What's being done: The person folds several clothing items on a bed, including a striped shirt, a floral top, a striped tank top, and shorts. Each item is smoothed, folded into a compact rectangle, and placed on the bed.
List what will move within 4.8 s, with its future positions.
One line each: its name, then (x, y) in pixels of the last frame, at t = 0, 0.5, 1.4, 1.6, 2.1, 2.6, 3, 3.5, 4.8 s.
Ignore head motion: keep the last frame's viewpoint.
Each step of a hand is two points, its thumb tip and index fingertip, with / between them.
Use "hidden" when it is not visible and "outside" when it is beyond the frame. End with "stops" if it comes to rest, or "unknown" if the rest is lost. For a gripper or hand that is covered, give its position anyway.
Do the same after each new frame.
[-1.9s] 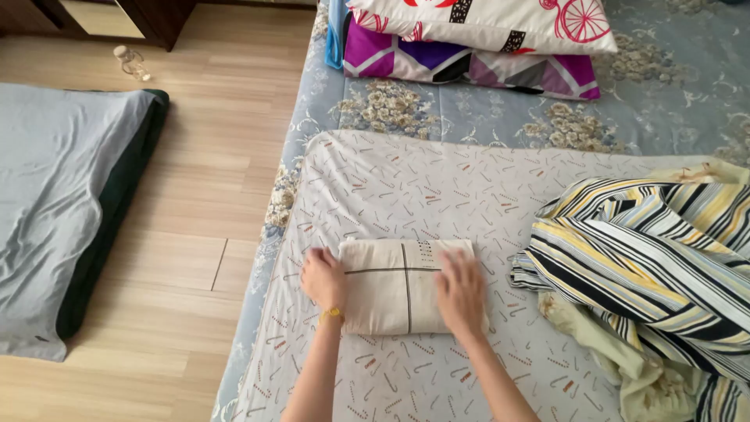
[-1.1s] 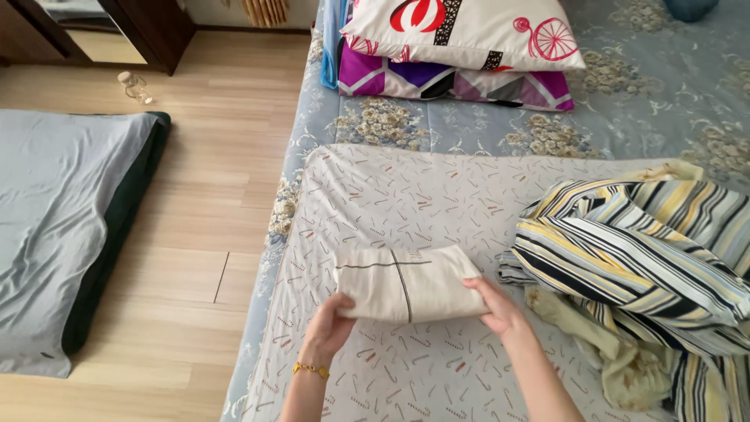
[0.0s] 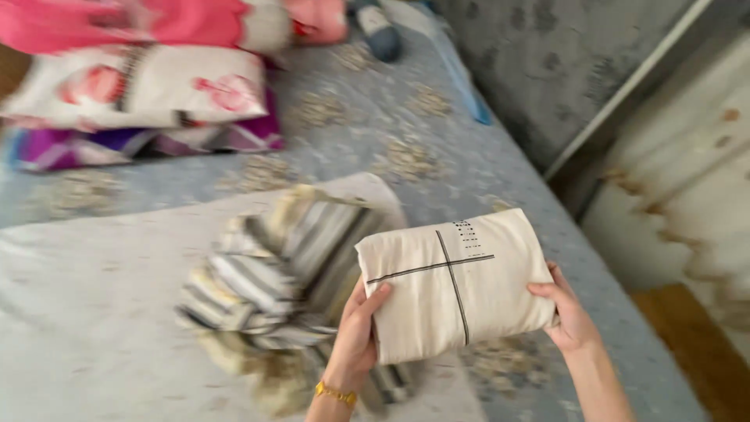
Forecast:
cream folded shirt with black cross lines: (455, 285) (536, 299) (525, 313) (536, 295) stops
black, yellow and white striped shirt: (287, 275) (287, 275) (287, 275) (287, 275) (324, 265) (312, 279) (277, 314) (282, 332) (190, 351)
left hand: (389, 286)/(391, 268) (498, 291)/(472, 273) (482, 284)/(475, 265) (419, 271)/(413, 264) (228, 322)/(236, 303) (169, 319)/(218, 338) (111, 394)/(122, 384) (182, 408)/(151, 418) (0, 409)/(26, 414)
right hand: (533, 285)/(543, 274) (612, 299)/(620, 281) (526, 281)/(526, 270) (467, 274)/(462, 261) (337, 293)/(335, 294) (214, 308)/(220, 315) (233, 326)/(220, 309) outside (223, 240)/(241, 241)

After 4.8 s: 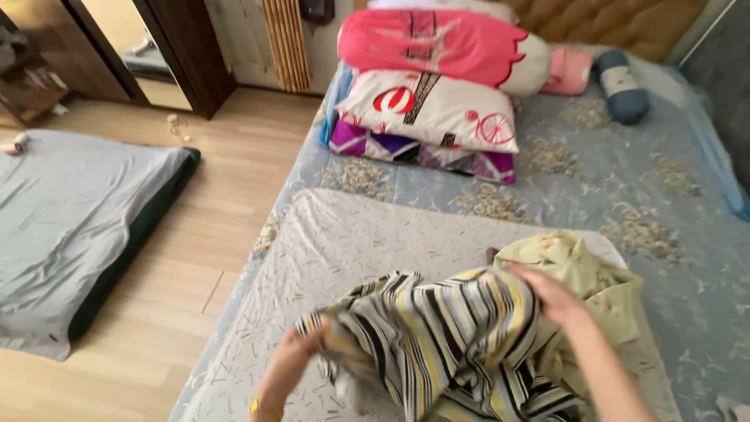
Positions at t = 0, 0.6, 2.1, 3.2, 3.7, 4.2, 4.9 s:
black, yellow and white striped shirt: (434, 340) (534, 328) (510, 308) (448, 358) (511, 128) (448, 361) outside
left hand: (330, 326)/(326, 333) (310, 163)/(318, 181) outside/(33, 27) (222, 143)/(225, 155) outside (260, 342)/(252, 349) (458, 348)/(468, 336)
right hand: (504, 266)/(498, 266) outside outside outside outside outside (538, 352)/(515, 329)

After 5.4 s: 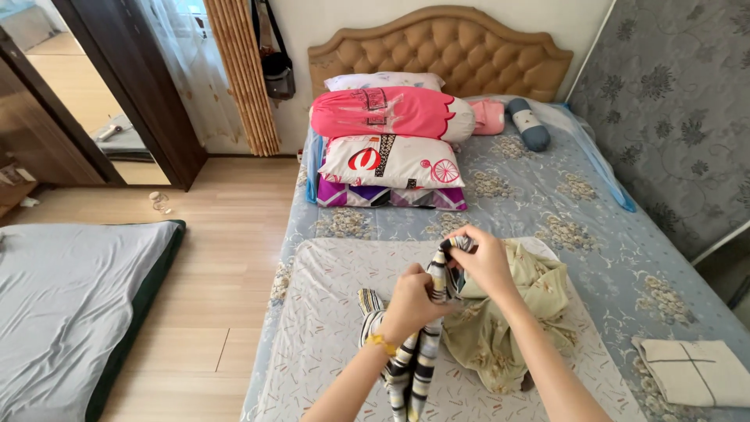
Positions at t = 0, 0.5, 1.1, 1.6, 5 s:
black, yellow and white striped shirt: (416, 340) (424, 273) (446, 302) (425, 269) (377, 341)
left hand: (453, 307)/(431, 298) (427, 224)/(429, 205) (415, 251)/(411, 213) (370, 168)/(376, 157) unknown
right hand: (451, 254)/(446, 240) (498, 213)/(496, 195) (469, 224)/(473, 207) (500, 196)/(504, 181) (415, 252)/(417, 252)

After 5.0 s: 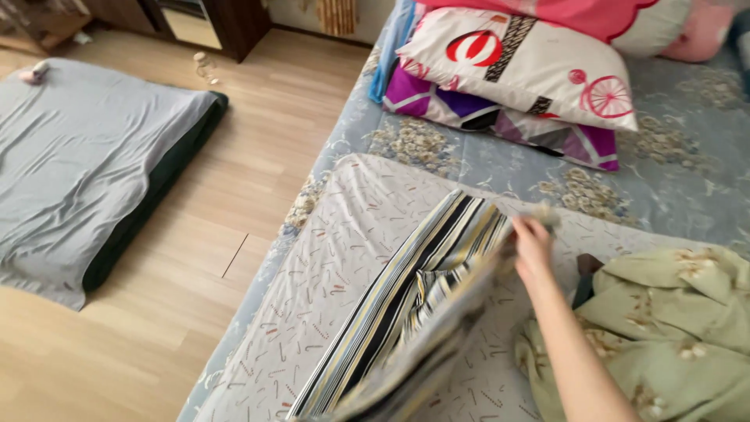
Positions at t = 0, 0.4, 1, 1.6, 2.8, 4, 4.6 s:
black, yellow and white striped shirt: (422, 316) (409, 311) (404, 307) (400, 311) (431, 328) (443, 323) (441, 320)
right hand: (513, 217)/(515, 217) (511, 235)/(506, 253) (419, 269)/(398, 249) (394, 301)/(390, 278) (443, 408)/(420, 415) (496, 362)/(501, 361) (484, 347)/(485, 360)

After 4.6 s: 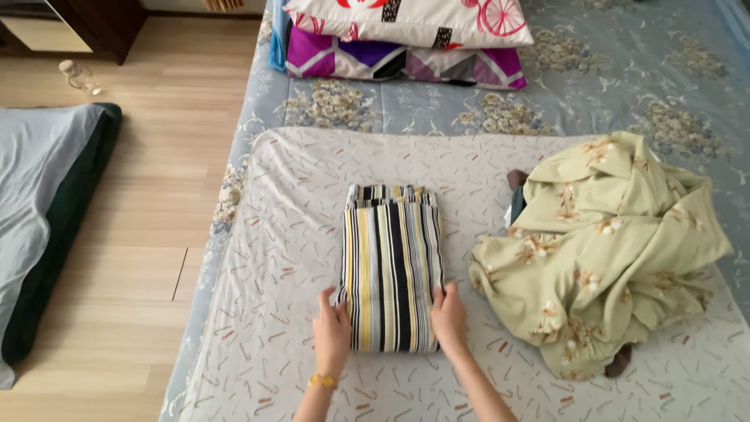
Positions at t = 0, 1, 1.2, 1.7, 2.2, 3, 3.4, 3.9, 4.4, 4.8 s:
black, yellow and white striped shirt: (393, 272) (395, 315) (403, 300) (393, 290) (396, 283) (429, 246) (558, 225) outside outside outside
left hand: (340, 307)/(337, 294) (385, 287)/(415, 310) (381, 287)/(390, 290) (381, 286)/(369, 260) (377, 270)/(335, 267) (413, 254)/(393, 238) (584, 233)/(537, 201) outside outside outside
right hand: (437, 287)/(440, 298) (437, 376)/(421, 341) (442, 303)/(439, 289) (422, 246)/(425, 234) (422, 267)/(457, 266) (491, 236)/(499, 243) (667, 221)/(638, 225) outside outside outside

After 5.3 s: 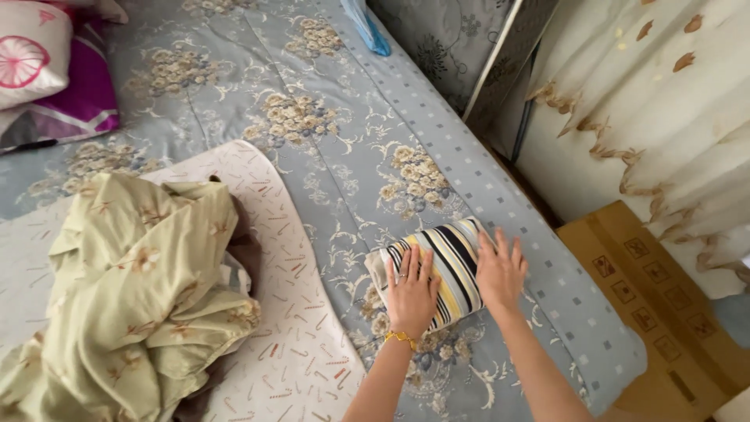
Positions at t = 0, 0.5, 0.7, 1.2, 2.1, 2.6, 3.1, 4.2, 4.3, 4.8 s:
black, yellow and white striped shirt: (438, 273) (458, 273) (465, 260) stops
pale green floral top: (135, 299) (135, 299) (135, 299) (125, 313) outside (50, 389) outside (51, 388) (60, 388) outside
left hand: (441, 277)/(432, 250) (310, 287)/(301, 262) (198, 309)/(143, 297) (28, 374)/(26, 378) outside outside unknown
right hand: (482, 251)/(482, 236) (425, 251)/(429, 236) (309, 274)/(307, 266) (257, 314)/(264, 301) (99, 403)/(111, 385) outside (27, 371)/(37, 374) (265, 361)/(270, 345) (267, 380)/(272, 373) (132, 405)/(129, 421)

